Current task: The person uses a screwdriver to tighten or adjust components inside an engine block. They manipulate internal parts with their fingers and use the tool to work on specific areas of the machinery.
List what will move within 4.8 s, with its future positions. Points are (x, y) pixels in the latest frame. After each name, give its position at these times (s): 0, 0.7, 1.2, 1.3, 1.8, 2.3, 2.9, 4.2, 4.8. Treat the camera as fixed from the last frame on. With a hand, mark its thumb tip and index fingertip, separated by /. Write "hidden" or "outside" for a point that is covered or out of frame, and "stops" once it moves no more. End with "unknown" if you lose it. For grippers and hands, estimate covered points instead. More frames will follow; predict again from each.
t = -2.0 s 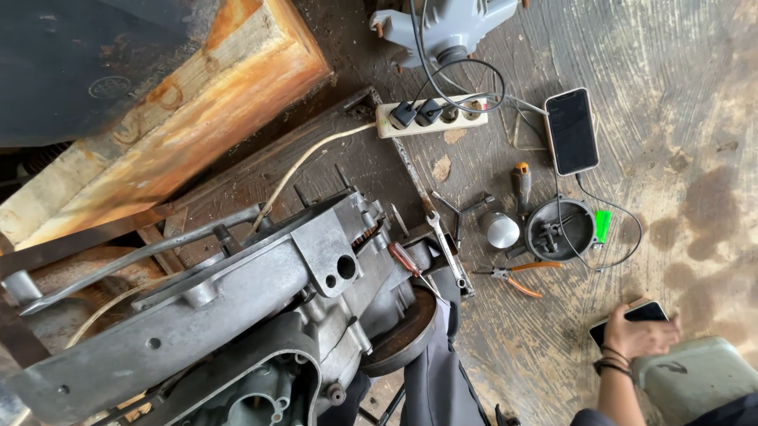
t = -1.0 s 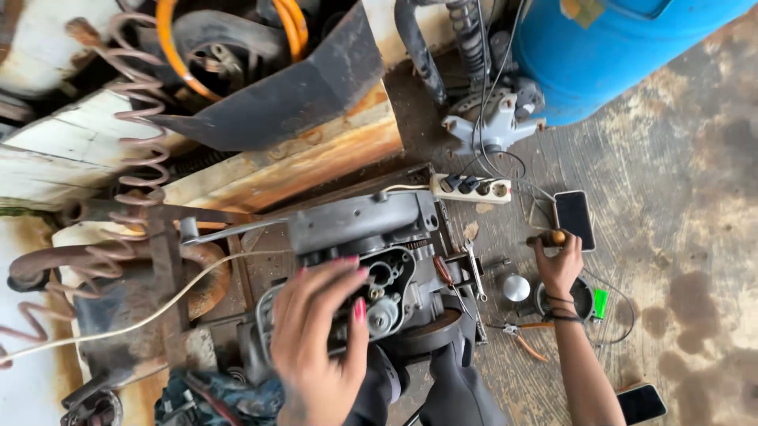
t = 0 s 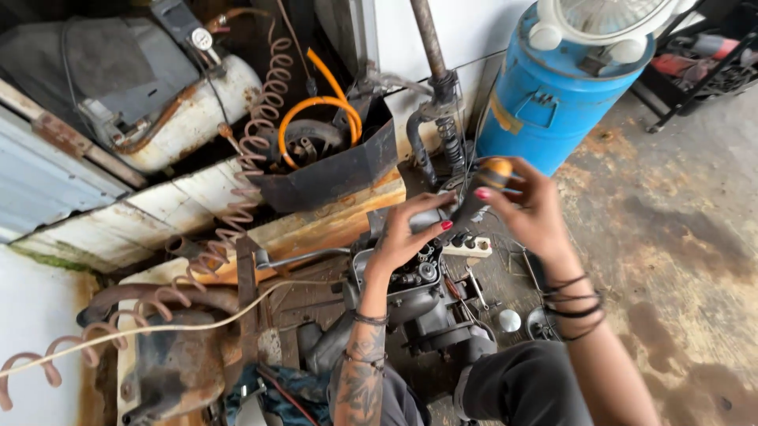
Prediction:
black and orange screwdriver: (477, 194) (445, 202) (449, 211) (445, 212) (450, 207) (448, 207) (455, 205) (457, 204) (462, 207)
left hand: (453, 221)/(457, 197) (437, 231)/(430, 212) (435, 223)/(432, 207) (433, 223)/(428, 206) (437, 223)/(431, 208) (438, 223)/(432, 207) (442, 221)/(435, 206) stops
right hand: (474, 194)/(483, 165) (442, 178)/(431, 175) (460, 194)/(444, 184) (455, 193)/(441, 185) (453, 187)/(439, 180) (451, 185)/(439, 180) (461, 180)/(447, 178) (463, 181)/(448, 179) (463, 181)/(452, 188)

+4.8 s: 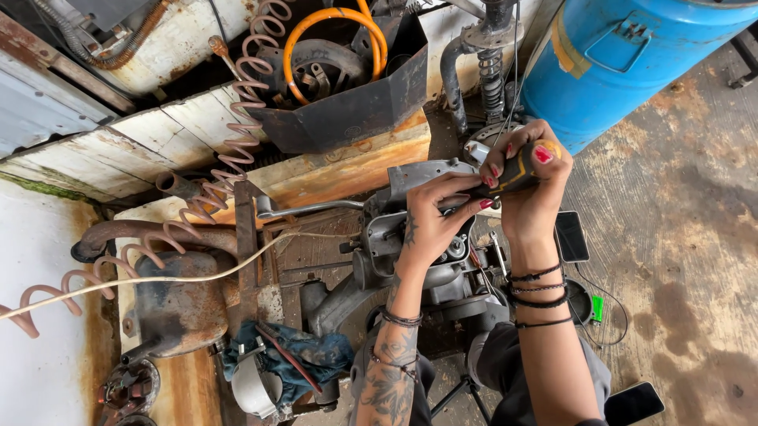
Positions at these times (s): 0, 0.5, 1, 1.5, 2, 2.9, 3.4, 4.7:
black and orange screwdriver: (510, 174) (511, 173) (518, 172) (496, 182) (504, 180) (498, 167) (488, 166) (490, 186)
left hand: (491, 198)/(488, 177) (494, 199)/(488, 181) (497, 199)/(489, 181) (485, 204)/(480, 184) (488, 202)/(485, 179) (483, 201)/(479, 177) (476, 194)/(478, 177) (479, 208)/(478, 182)
right hand: (538, 149)/(516, 155) (542, 147)/(513, 155) (549, 145)/(514, 154) (510, 142)/(490, 171) (520, 141)/(518, 168) (523, 118)/(512, 123) (492, 114)/(487, 133) (494, 153)/(499, 167)

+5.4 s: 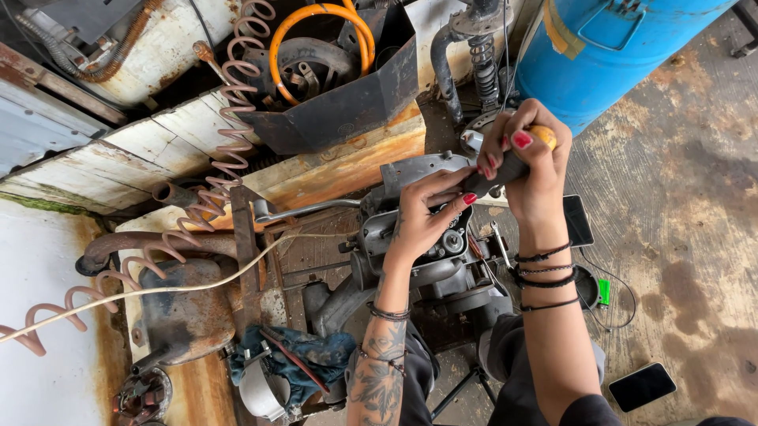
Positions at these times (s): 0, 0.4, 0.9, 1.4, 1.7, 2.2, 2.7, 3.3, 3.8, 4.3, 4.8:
right hand: (515, 134)/(511, 148) (500, 132)/(497, 118) (527, 138)/(481, 101) (547, 164)/(527, 166) (525, 138)/(513, 122) (550, 132)/(517, 130) (552, 124)/(525, 128) (549, 121)/(539, 128) (517, 154)/(520, 121) (512, 163)/(514, 128) (504, 167)/(505, 132)

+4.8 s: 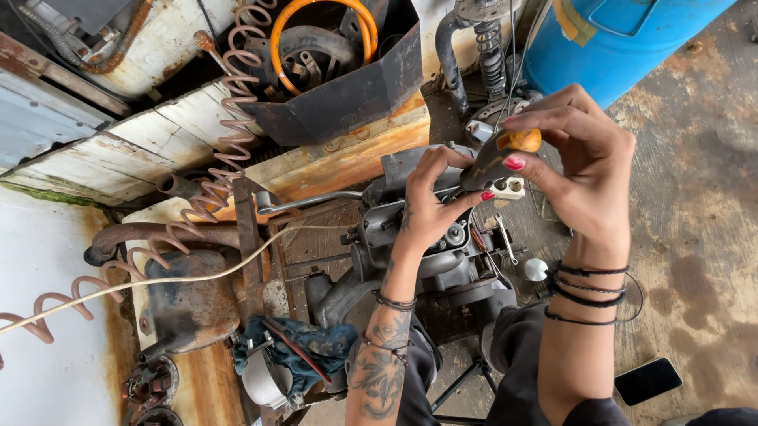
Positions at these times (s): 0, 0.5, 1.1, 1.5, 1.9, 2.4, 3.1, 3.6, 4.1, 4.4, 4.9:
black and orange screwdriver: (491, 161) (499, 151) (493, 152) (492, 148) (493, 148) (499, 144) (496, 151) (497, 147) (494, 144) (489, 152) (499, 149)
left hand: (487, 188)/(474, 170) (485, 182)/(476, 161) (487, 185)/(471, 167) (479, 181)/(478, 159) (473, 184)/(477, 155) (479, 179)/(482, 145) (488, 181)/(476, 165) (482, 180)/(483, 156) (473, 178)/(477, 154) (492, 187)/(480, 146) (482, 176)/(486, 150)
right hand: (509, 160)/(511, 123) (515, 142)/(518, 106) (507, 148)/(512, 114) (524, 130)/(514, 108) (520, 137)/(522, 107) (519, 136)/(526, 103) (512, 141)/(519, 113) (519, 137)/(513, 113) (520, 129)/(516, 106) (509, 142)/(527, 105) (515, 131)/(538, 104)

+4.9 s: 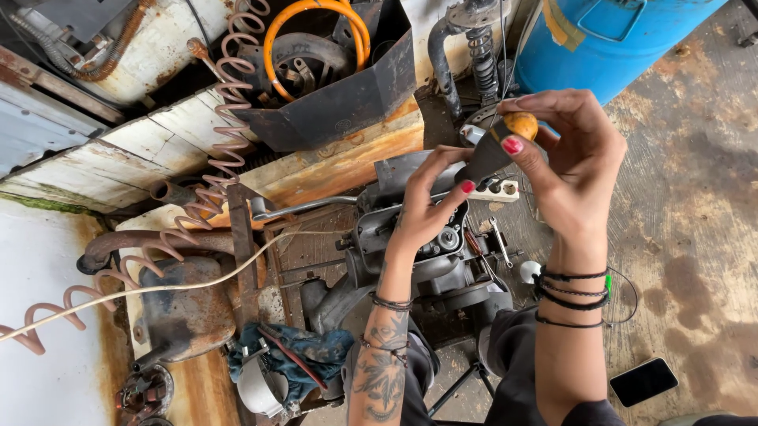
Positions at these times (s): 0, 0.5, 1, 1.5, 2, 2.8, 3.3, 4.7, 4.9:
black and orange screwdriver: (489, 155) (484, 154) (486, 153) (487, 155) (485, 165) (508, 180) (513, 166) (475, 170) (474, 158)
left hand: (474, 182)/(477, 156) (476, 185)/(468, 163) (481, 186)/(457, 148) (480, 187)/(469, 163) (484, 187)/(466, 171) (485, 197)/(492, 153) (499, 190)/(478, 175) (476, 192)/(466, 170) (470, 187)/(471, 165)
right hand: (504, 138)/(526, 111) (500, 147)/(502, 120) (497, 141)/(519, 112) (502, 136)/(515, 106) (491, 153)/(514, 124) (565, 126)/(537, 138) (573, 122)/(545, 108) (458, 154)/(474, 139) (477, 156)/(472, 117)

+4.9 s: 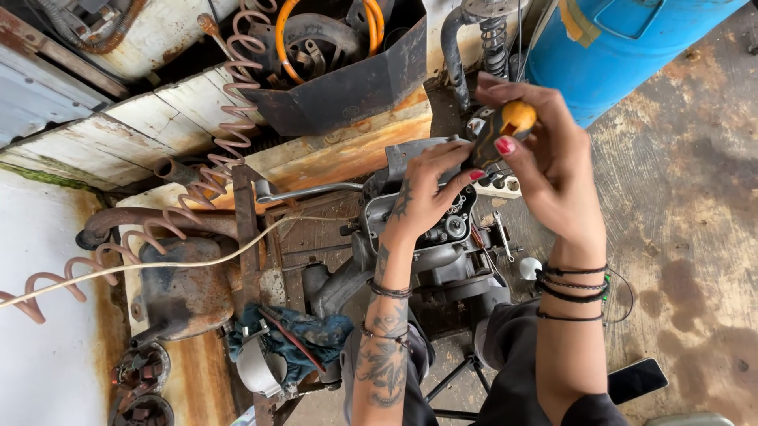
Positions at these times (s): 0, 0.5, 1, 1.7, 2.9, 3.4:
black and orange screwdriver: (491, 142) (487, 147) (485, 146) (515, 155) (511, 150) (507, 148)
right hand: (498, 136)/(496, 96) (486, 142)/(494, 110) (502, 147)/(482, 102) (562, 103)/(545, 124) (534, 118)/(522, 103) (510, 117)/(535, 103)

